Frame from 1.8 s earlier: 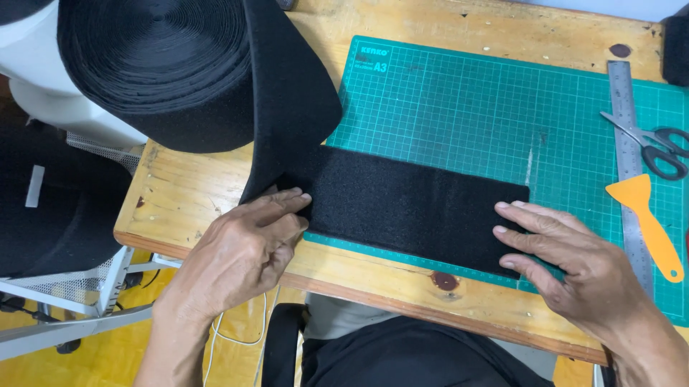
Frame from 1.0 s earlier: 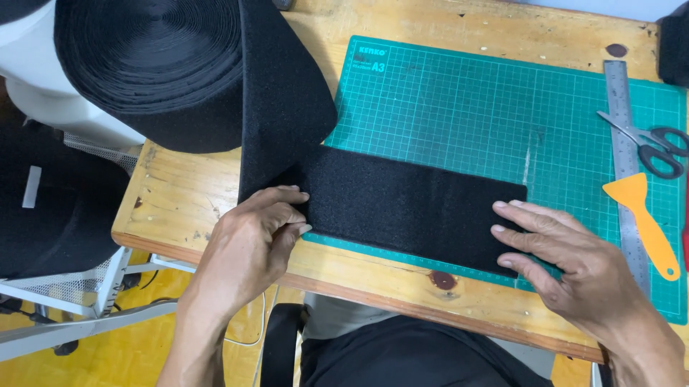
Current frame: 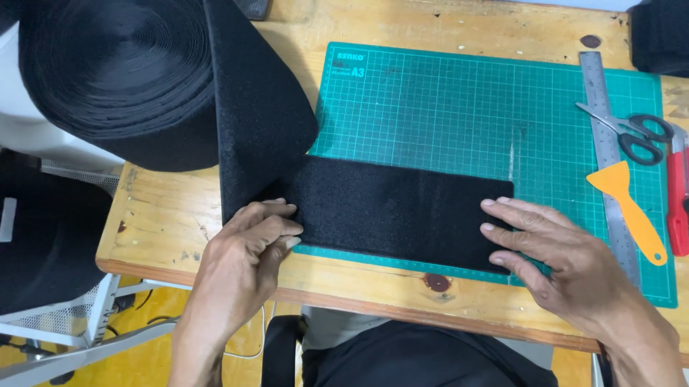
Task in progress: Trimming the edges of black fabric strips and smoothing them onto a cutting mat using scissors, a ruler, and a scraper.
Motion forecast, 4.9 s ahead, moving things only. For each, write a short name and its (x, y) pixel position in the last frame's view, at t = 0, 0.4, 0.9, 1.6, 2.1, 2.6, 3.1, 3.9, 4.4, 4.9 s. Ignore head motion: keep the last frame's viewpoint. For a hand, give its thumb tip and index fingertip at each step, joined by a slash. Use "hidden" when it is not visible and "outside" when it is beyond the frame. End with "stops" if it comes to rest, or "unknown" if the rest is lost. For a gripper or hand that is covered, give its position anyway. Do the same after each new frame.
black fabric strip: (382, 212) (383, 211) (383, 210) (388, 208) (346, 215) (347, 213) (380, 207) (380, 218) stops
left hand: (284, 239)/(302, 231) (286, 237)/(300, 235) (288, 238)/(303, 237) (287, 237)/(303, 234) (256, 242)/(268, 230) (259, 237)/(271, 230) (304, 205)/(290, 183) (327, 151)/(297, 151) (337, 156)/(299, 153) (337, 156)/(299, 152)
right hand: (496, 259)/(480, 233) (496, 257)/(481, 235) (497, 258)/(480, 236) (504, 256)/(504, 218) outside outside (656, 221)/outside outside outside outside

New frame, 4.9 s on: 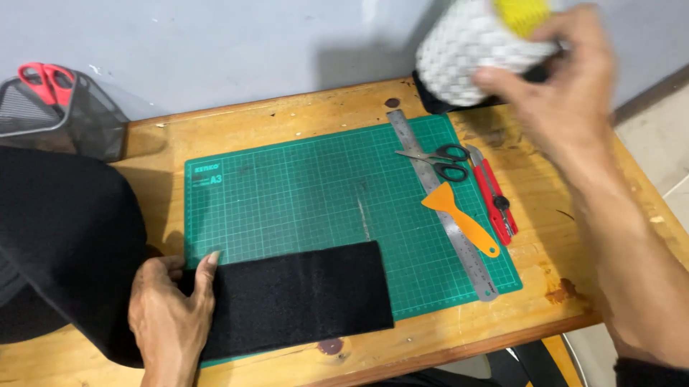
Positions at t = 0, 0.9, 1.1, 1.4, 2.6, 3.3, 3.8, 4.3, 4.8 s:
black fabric strip: (280, 301) (283, 302) (281, 302) (278, 309) (281, 313) (274, 311) (278, 305) (279, 303) (274, 284)
white patterned tape roll: (482, 45) (323, 94) stops
left hand: (213, 259)/(178, 266) (215, 258)/(180, 266) (214, 260)/(180, 265) (214, 260)/(180, 263) (215, 262)/(180, 271) (226, 252)/(197, 263) (241, 248)/(217, 253) (253, 263)/(232, 255) (255, 279)/(208, 249)
right hand: (480, 72)/(532, 38) (410, 189)/(434, 149) (431, 196)/(450, 156) (439, 209)/(450, 173) (354, 152)/(364, 130) (361, 150)/(365, 128) (364, 160)/(369, 123) (361, 307)/(385, 282) (379, 228)/(386, 218)

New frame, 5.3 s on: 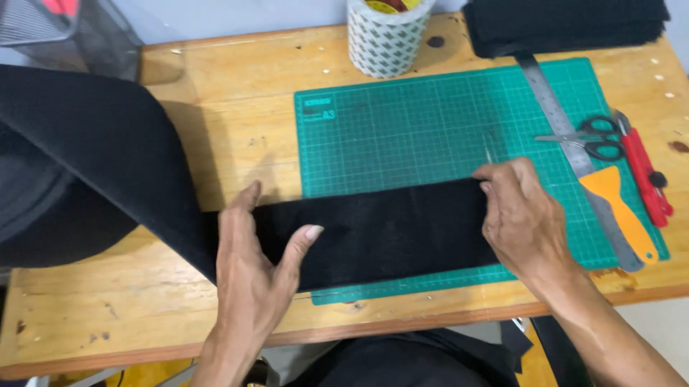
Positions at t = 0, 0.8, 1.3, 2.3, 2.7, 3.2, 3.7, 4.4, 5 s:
left hand: (311, 232)/(255, 185) (312, 236)/(296, 186) (333, 251)/(309, 188) (332, 255)/(312, 191) (330, 260)/(311, 195) (330, 259)/(309, 195) (328, 261)/(308, 196) (331, 263)/(312, 200) (327, 253)/(310, 199)
right hand: (489, 183)/(478, 175) (486, 204)/(490, 186) (498, 181)/(478, 181) (497, 214)/(490, 210) (493, 218)/(489, 211) (493, 219)/(489, 210) (495, 219)/(490, 211) (492, 222)/(489, 208) (473, 238)/(487, 213)

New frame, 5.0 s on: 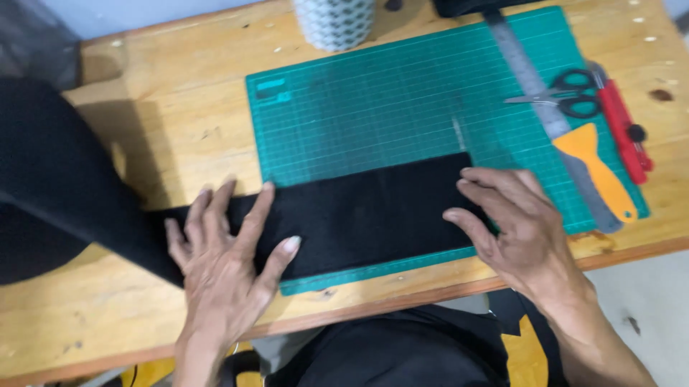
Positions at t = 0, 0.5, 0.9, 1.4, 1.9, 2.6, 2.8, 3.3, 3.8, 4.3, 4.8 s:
black fabric strip: (328, 224) (327, 226) (328, 226) (325, 226) (325, 225) (324, 225) (324, 225) (325, 227) (325, 226) (323, 226) (306, 229)
left hand: (292, 243)/(271, 189) (293, 245)/(264, 188) (294, 246)/(265, 189) (295, 245)/(265, 188) (293, 244)/(266, 188) (293, 243)/(264, 188) (293, 243)/(266, 187) (293, 244)/(265, 189) (293, 244)/(264, 187) (273, 279)/(331, 228) (381, 225)/(354, 228)
right hand: (443, 214)/(456, 186) (445, 218)/(459, 188) (445, 216)/(459, 188) (451, 205)/(457, 184) (459, 199)/(454, 177) (455, 197)/(450, 171) (458, 201)/(454, 183) (477, 245)/(467, 209) (480, 244)/(467, 209) (462, 239)/(465, 210) (398, 233)/(446, 193)

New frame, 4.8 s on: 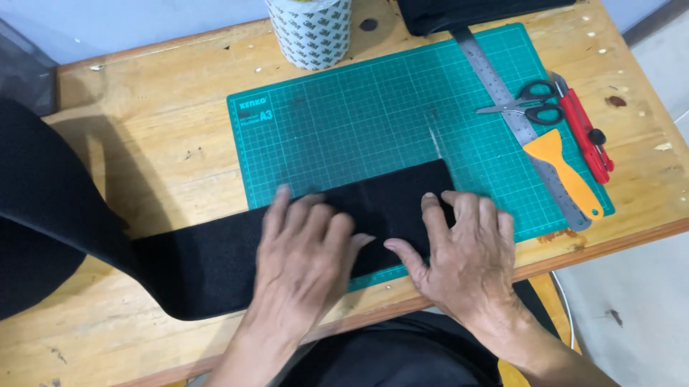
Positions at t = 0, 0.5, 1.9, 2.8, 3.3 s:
left hand: (369, 234)/(343, 238) (395, 242)/(420, 205) (436, 249)/(446, 196) (434, 248)/(442, 186) (420, 245)/(427, 186)
right hand: (386, 241)/(429, 200) (459, 202)/(439, 179) (442, 205)/(434, 170) (450, 216)/(436, 167) (437, 228)/(433, 177)

